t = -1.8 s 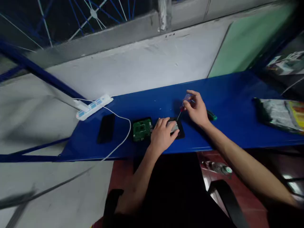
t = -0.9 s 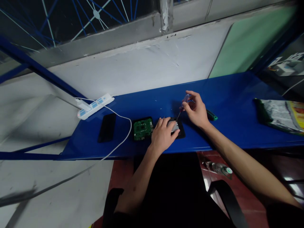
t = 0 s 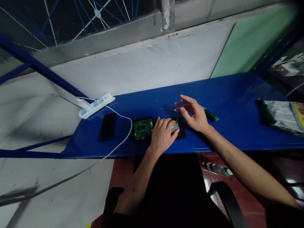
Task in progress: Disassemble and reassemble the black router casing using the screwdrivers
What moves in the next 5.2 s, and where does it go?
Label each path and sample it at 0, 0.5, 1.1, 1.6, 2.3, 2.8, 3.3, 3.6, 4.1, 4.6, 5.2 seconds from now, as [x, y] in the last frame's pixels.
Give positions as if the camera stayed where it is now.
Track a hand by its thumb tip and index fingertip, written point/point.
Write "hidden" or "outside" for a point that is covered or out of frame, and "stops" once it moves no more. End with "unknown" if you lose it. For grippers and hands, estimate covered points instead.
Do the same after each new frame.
screwdriver with clear and red handle: [180, 108] [177, 111] [178, 110] [178, 110] [174, 113] [176, 110] [177, 111] [177, 110] [179, 113] [177, 112] [176, 111]
left hand: [178, 130]/[176, 122] [156, 126]/[154, 120] [157, 127]/[155, 121] [162, 132]/[160, 127] [172, 140]/[165, 124] stops
right hand: [182, 109]/[181, 95] [179, 113]/[175, 101] [181, 109]/[179, 98] [180, 108]/[180, 99] [173, 109]/[171, 98] [177, 105]/[174, 96] [181, 106]/[175, 95] [181, 104]/[177, 92] [176, 107]/[176, 97] [175, 106]/[174, 96] [181, 104]/[174, 95]

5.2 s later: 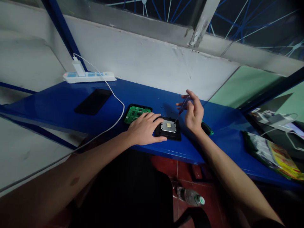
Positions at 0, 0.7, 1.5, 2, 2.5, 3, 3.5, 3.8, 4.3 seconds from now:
right hand: [191, 101]/[187, 90] [190, 100]/[186, 93] [185, 102]/[187, 91] [187, 100]/[189, 90] [189, 100]/[188, 88] [191, 99]/[184, 96] [187, 100]/[184, 94] [188, 99]/[186, 95] [185, 101]/[187, 92]

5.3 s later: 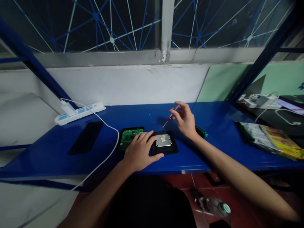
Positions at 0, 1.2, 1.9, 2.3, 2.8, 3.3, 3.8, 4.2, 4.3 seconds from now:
screwdriver with clear and red handle: [171, 117] [174, 125] stops
left hand: [161, 153]/[157, 138] [172, 150]/[170, 144] [173, 150]/[170, 144] stops
right hand: [172, 111]/[175, 103] [173, 114]/[172, 110] stops

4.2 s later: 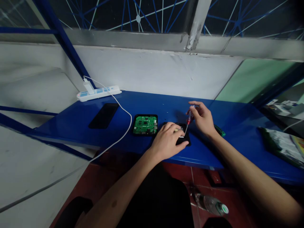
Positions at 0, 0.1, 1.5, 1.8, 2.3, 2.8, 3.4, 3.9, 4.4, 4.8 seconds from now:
left hand: [187, 142]/[184, 138] [187, 142]/[184, 138] [187, 142]/[185, 137] [187, 142]/[184, 138] [187, 143]/[183, 137] [189, 147]/[179, 131] [171, 145]/[167, 124] [171, 146]/[168, 124] [171, 146]/[167, 126] [171, 145]/[166, 126]
right hand: [190, 107]/[189, 104] [190, 107]/[189, 104] [192, 106]/[190, 103] [192, 107]/[191, 103] [193, 108]/[191, 103] [196, 113]/[191, 105] [200, 112]/[191, 103] [197, 112]/[191, 104] [193, 113]/[191, 106] [192, 112]/[191, 103]

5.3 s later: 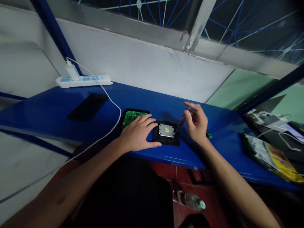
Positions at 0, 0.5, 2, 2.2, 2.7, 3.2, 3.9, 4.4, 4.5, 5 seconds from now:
right hand: [185, 113]/[183, 104] [188, 112]/[185, 101] [183, 114]/[182, 107] [188, 114]/[182, 108] [181, 115]/[182, 111] [185, 114]/[181, 109] [181, 116]/[181, 107] [187, 114]/[186, 101] [183, 114]/[182, 105] [185, 116]/[187, 102]

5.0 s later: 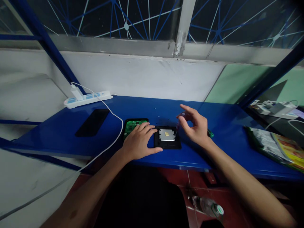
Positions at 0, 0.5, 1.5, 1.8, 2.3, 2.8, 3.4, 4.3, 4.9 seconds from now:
screwdriver with clear and red handle: [180, 125] [180, 125] [180, 125] [172, 116] [169, 118] [170, 118] [173, 120] stops
right hand: [181, 119]/[180, 106] [186, 119]/[179, 114] [183, 119]/[181, 105] [177, 117]/[179, 110] [173, 118]/[176, 113] [176, 115]/[178, 111] [177, 112]/[177, 109] stops

